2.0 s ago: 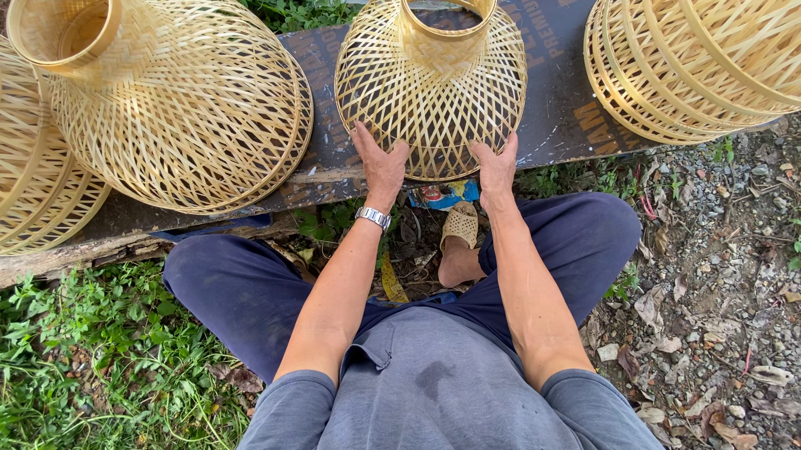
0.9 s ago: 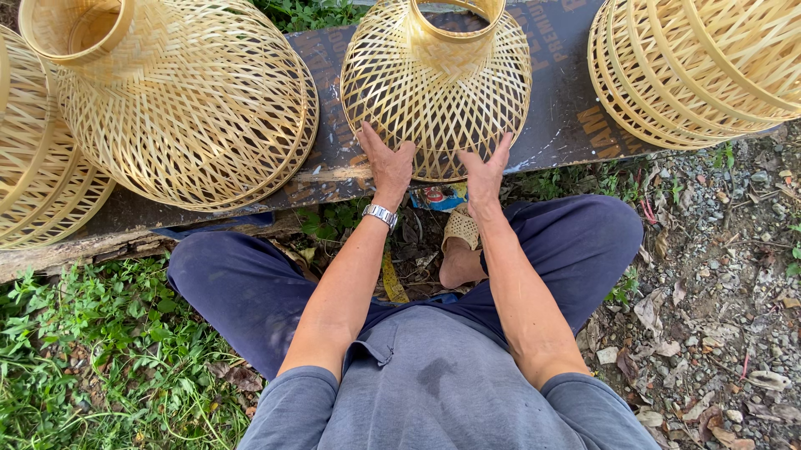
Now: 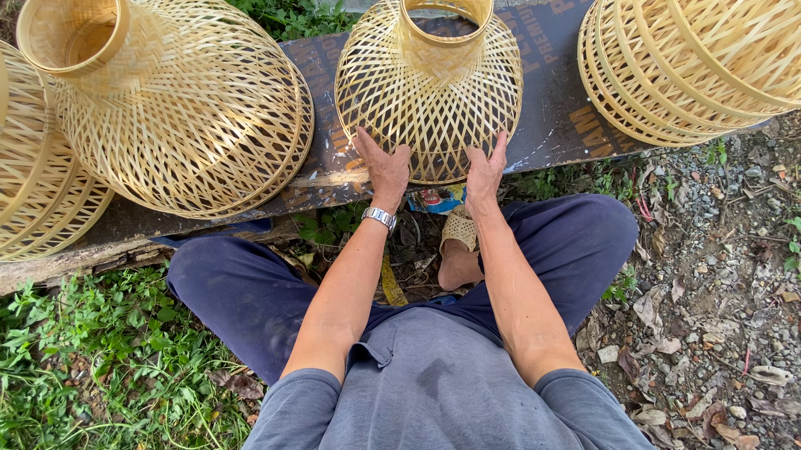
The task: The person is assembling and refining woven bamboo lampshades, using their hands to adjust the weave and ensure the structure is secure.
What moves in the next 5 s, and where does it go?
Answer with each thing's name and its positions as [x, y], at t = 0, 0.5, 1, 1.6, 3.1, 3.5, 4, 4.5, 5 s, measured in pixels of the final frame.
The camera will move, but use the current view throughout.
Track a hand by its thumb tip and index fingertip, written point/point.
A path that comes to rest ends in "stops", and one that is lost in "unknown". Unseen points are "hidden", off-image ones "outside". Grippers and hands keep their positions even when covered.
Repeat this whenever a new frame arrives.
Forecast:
woven bamboo lampshade: [429, 82] [430, 82] [432, 82] [431, 84] [444, 83] stops
left hand: [405, 148]/[355, 128] [414, 148]/[363, 132] [415, 146]/[364, 132] [415, 148]/[365, 133] [433, 159]/[380, 145] [397, 127]/[358, 114] [392, 131]/[373, 120] [392, 133]/[374, 123] [386, 128]/[349, 112]
right hand: [472, 148]/[503, 129] [479, 141]/[506, 119] [450, 153]/[498, 140] [471, 153]/[514, 136] [506, 125]/[532, 105] [442, 154]/[427, 173] [425, 147]/[409, 166] [427, 151]/[405, 166] [463, 160]/[458, 169]

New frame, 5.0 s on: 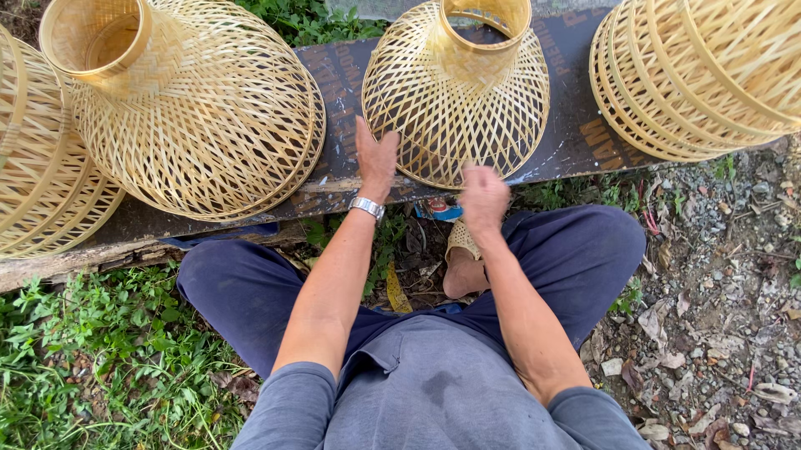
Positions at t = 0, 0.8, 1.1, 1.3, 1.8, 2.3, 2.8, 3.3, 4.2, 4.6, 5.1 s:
woven bamboo lampshade: [457, 87] [463, 88] [466, 83] [467, 87] stops
left hand: [396, 130]/[358, 113] [416, 138]/[389, 114] [418, 141]/[389, 115] [409, 126]/[377, 104] [427, 145]/[396, 117] [444, 154]/[393, 124] [444, 152]/[391, 124] [441, 155]/[390, 125] [442, 156]/[391, 126] [437, 154]/[388, 127] [403, 121]/[376, 99]
right hand: [471, 162]/[465, 171] [449, 167]/[500, 142] [426, 186]/[472, 149] [454, 181]/[481, 153] [543, 132]/[557, 128] [486, 162]/[528, 157] [481, 160]/[528, 155] [481, 162]/[527, 156] [497, 165]/[534, 155] [480, 164]/[529, 152] [479, 173]/[525, 159]

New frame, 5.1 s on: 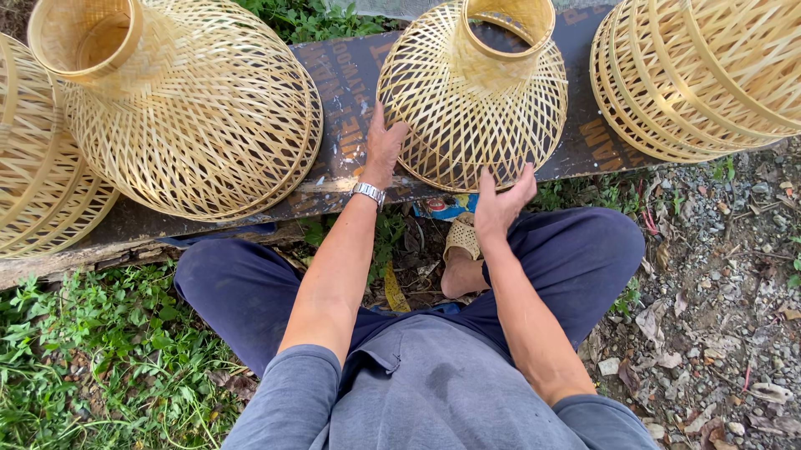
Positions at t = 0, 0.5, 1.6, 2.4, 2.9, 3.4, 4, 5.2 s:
woven bamboo lampshade: [473, 91] [477, 95] [437, 105] stops
left hand: [406, 123]/[378, 100] [393, 109]/[375, 89] [394, 156]/[353, 141] [377, 162]/[346, 145] [380, 161]/[351, 145] [393, 169]/[352, 146] [393, 169]/[353, 146] [391, 164]/[350, 135]
right hand: [480, 176]/[527, 163] [501, 151]/[523, 144] [438, 188]/[434, 207] [434, 179]/[419, 200] [432, 180]/[415, 202] [407, 174]/[394, 198] [409, 175]/[391, 193] [462, 175]/[445, 193]

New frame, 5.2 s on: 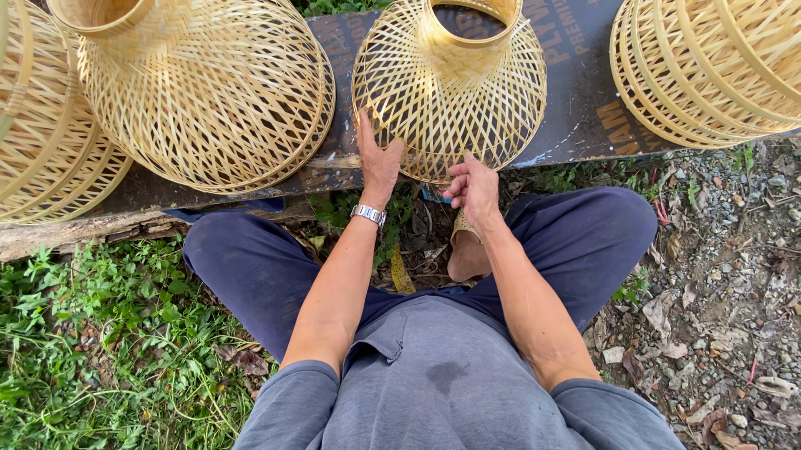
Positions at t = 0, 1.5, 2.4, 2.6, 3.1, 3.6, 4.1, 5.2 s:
woven bamboo lampshade: [451, 81] [466, 80] [465, 78] [465, 80] [465, 82] [461, 84] [450, 87] [454, 31]
left hand: [400, 139]/[360, 108] [407, 125]/[381, 96] [406, 123]/[376, 94] [406, 125]/[374, 94] [395, 117]/[365, 92] [391, 117]/[362, 94] [361, 173]/[345, 151] [348, 124]/[363, 112]
right hand: [471, 153]/[454, 171] [522, 142]/[524, 145] [500, 150]/[515, 145] [544, 130]/[548, 134] [535, 132]/[544, 132] [525, 102]/[558, 75] [475, 67]/[482, 44] [568, 32]/[579, 15]

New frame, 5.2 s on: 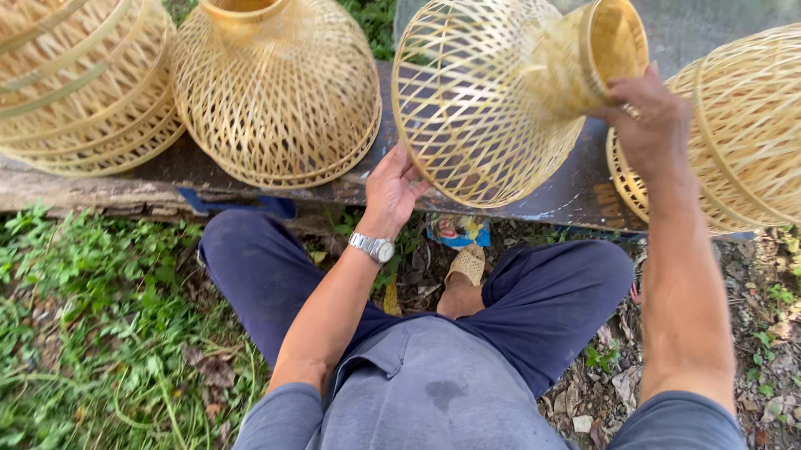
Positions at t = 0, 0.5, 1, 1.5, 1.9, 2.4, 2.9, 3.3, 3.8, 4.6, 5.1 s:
woven bamboo lampshade: [507, 90] [502, 72] [521, 98] [523, 103] [507, 122] [508, 135] [511, 120] [508, 127] [518, 120] [514, 133] [500, 120]
left hand: [397, 148]/[410, 141] [385, 145]/[396, 143] [426, 160]/[442, 149] [446, 174]/[458, 168] [415, 156]/[435, 145] [420, 178]/[432, 170] [401, 159]/[431, 150] [418, 175]/[432, 162] [409, 186]/[441, 173] [432, 213]/[445, 201] [406, 148]/[425, 140]
right hand: [600, 109]/[611, 98] [579, 152]/[592, 136] [616, 118]/[616, 110] [611, 126]/[609, 109] [605, 141]/[607, 125] [605, 153]/[607, 140] [618, 155]/[619, 149] [611, 147]/[608, 137] [608, 150]/[607, 139] [607, 144]/[596, 142] [595, 151]/[588, 146]

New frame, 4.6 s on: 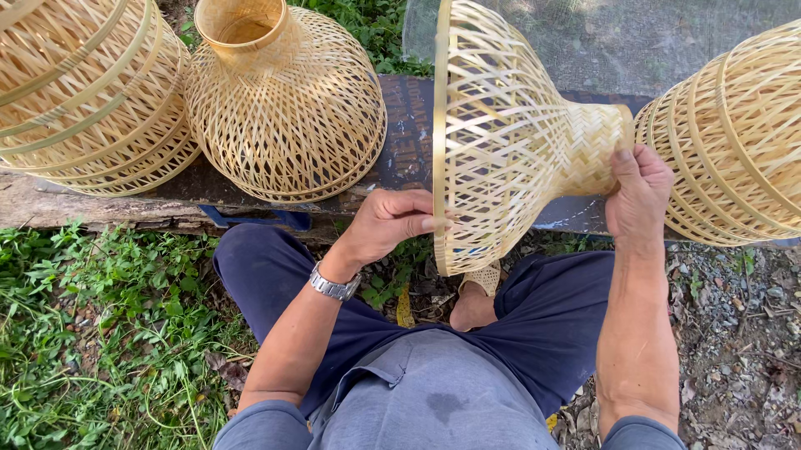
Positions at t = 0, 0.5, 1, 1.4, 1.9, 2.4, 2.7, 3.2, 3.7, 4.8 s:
woven bamboo lampshade: [519, 140] [506, 127] [527, 107] [528, 109] [528, 114] [519, 120] [521, 121] [524, 119] [529, 121] [528, 125]
left hand: [435, 221]/[448, 209] [408, 157]/[428, 147] [436, 156]/[425, 126] [425, 159]/[415, 135] [412, 156]/[432, 140] [423, 181]/[435, 175] [427, 191]/[436, 182] [428, 159]/[436, 138] [439, 165]/[460, 157] [416, 153]/[441, 146]
right hand: [618, 151]/[607, 148] [607, 158]/[599, 152] [606, 162]/[603, 146] [600, 180]/[595, 163] [622, 162]/[610, 141] [610, 158]/[593, 153] [610, 159]/[594, 154] [625, 160]/[624, 134] [627, 143]/[617, 136] [627, 155]/[615, 144]

